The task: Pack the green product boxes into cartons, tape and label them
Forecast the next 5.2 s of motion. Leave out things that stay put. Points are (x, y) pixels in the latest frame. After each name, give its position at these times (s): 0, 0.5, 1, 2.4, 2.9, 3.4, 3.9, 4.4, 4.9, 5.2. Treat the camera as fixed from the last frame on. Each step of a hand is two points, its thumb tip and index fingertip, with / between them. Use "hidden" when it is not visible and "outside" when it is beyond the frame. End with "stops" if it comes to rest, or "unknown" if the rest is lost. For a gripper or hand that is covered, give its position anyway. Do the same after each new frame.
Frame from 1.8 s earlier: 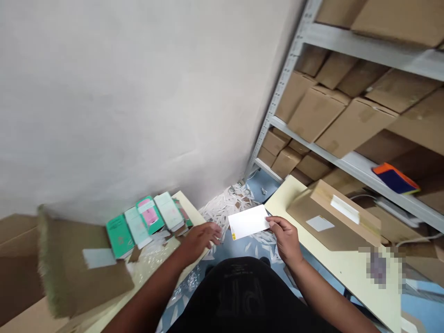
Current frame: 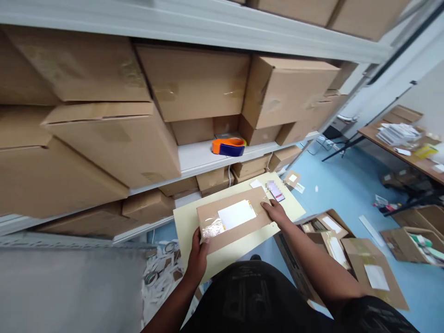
white shipping label: (237, 215) (285, 202) (348, 212) (359, 204) (359, 204) (359, 204) hidden hidden hidden hidden
sealed brown carton: (234, 218) (284, 204) (344, 213) (336, 208) stops
left hand: (205, 237)/(202, 226) (283, 213)/(273, 201) (379, 205)/(365, 196) (344, 185)/(335, 190) (358, 232)/(350, 232) (340, 266)/(332, 263) outside outside outside outside
right hand: (262, 202)/(264, 204) (354, 224)/(344, 221) outside/(428, 250) (394, 252)/(386, 255) (387, 262)/(378, 262) (370, 272)/(366, 276) (301, 278)/(297, 277) (250, 283)/(248, 278) outside/(211, 328) outside

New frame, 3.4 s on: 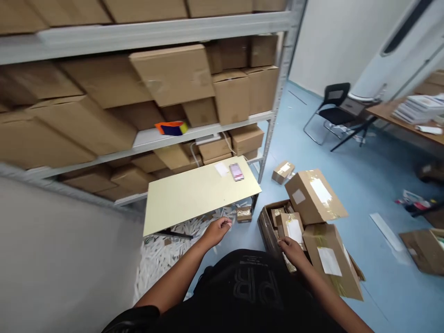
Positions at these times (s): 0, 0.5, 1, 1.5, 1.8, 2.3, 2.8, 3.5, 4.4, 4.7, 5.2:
green product box: hidden outside outside outside outside outside outside outside outside (105, 284) (172, 197)
left hand: (231, 224)/(232, 224) (141, 268)/(147, 266) (109, 295)/(118, 289) outside outside outside outside outside outside (76, 299)/(110, 288) (176, 206)/(165, 197)
right hand: (279, 241)/(278, 246) (201, 232)/(205, 234) (163, 229)/(169, 229) (121, 257)/(131, 254) (103, 312)/(117, 304) outside outside outside outside (139, 271)/(128, 258) (185, 207)/(189, 201)

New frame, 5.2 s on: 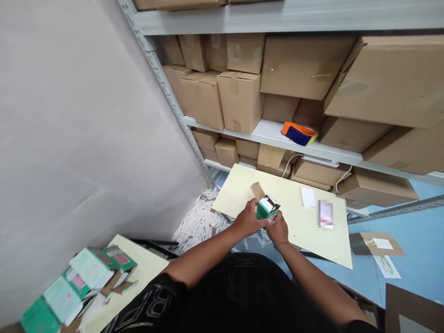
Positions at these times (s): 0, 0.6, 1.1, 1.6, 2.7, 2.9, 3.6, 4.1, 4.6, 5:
green product box: (267, 208) (259, 182) (266, 179) (269, 183) (263, 171) (263, 171) hidden hidden hidden hidden
pale blue bottle: hidden hidden (266, 184) (268, 188) (264, 170) (264, 162) (270, 168) (268, 168) (264, 171) (269, 177)
left hand: (268, 222)/(259, 200) (256, 192)/(260, 179) (259, 182)/(262, 180) (264, 188)/(267, 184) (259, 158)/(260, 151) (255, 151)/(259, 146) (270, 159)/(270, 156) (270, 162)/(267, 161) (270, 172)/(266, 165) (271, 185)/(274, 169)
right hand: (265, 220)/(271, 216) (261, 195)/(265, 189) (270, 187)/(269, 191) (270, 195)/(273, 184) (268, 191)/(276, 176) (284, 178)/(279, 179) (272, 182)/(274, 178) (267, 184)/(276, 177) (268, 182)/(271, 177) (269, 171)/(275, 159)

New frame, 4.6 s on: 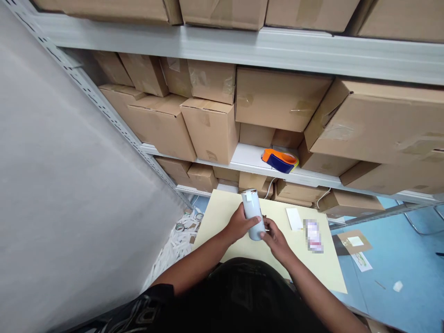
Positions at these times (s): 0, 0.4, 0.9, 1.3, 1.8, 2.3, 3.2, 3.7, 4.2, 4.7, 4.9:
green product box: hidden hidden (254, 219) (251, 219) (258, 220) (259, 220) (248, 213) (227, 190) stops
pale blue bottle: (253, 215) (261, 223) (285, 210) (261, 210) (260, 220) hidden hidden hidden hidden hidden hidden
orange and blue tape dispenser: (280, 161) (280, 161) (280, 161) (280, 161) (280, 161) (280, 161) (280, 161) (280, 161) (276, 159) (284, 166) (287, 213)
left hand: (261, 218)/(255, 206) (265, 234)/(265, 210) (251, 211)/(247, 208) (245, 209)/(245, 213) (251, 213)/(249, 217) (256, 221)/(255, 211) (241, 218)/(243, 204) (224, 199)/(222, 184) (213, 221)/(214, 211) (217, 230)/(222, 225) (215, 235)/(220, 231)
right hand: (261, 231)/(261, 218) (259, 217)/(264, 198) (297, 202)/(304, 196) (264, 209)/(275, 198) (255, 227)/(262, 213) (263, 229)/(262, 221) (247, 225)/(251, 215) (225, 201)/(228, 192) (277, 170)/(284, 157) (285, 175)/(291, 172) (288, 223)/(294, 221)

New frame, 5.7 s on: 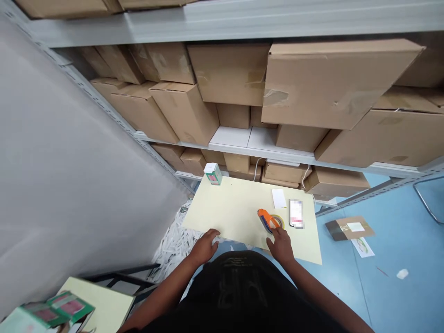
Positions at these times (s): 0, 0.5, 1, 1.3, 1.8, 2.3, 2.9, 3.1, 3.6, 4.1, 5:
left hand: (217, 242)/(221, 235) (184, 299)/(187, 284) outside outside outside outside unknown
right hand: (269, 238)/(268, 229) (246, 236)/(247, 227) (161, 298)/(169, 279) (136, 317)/(147, 296) outside outside outside outside outside outside outside

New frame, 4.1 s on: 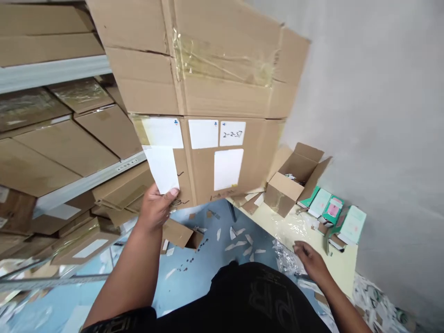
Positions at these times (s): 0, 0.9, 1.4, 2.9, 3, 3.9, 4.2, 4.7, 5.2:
brown carton with old white labels: (208, 111) (346, 307) outside hidden hidden hidden hidden hidden outside
left hand: (179, 190)/(177, 181) (286, 246)/(290, 240) outside unknown
right hand: (296, 245)/(295, 243) outside outside unknown

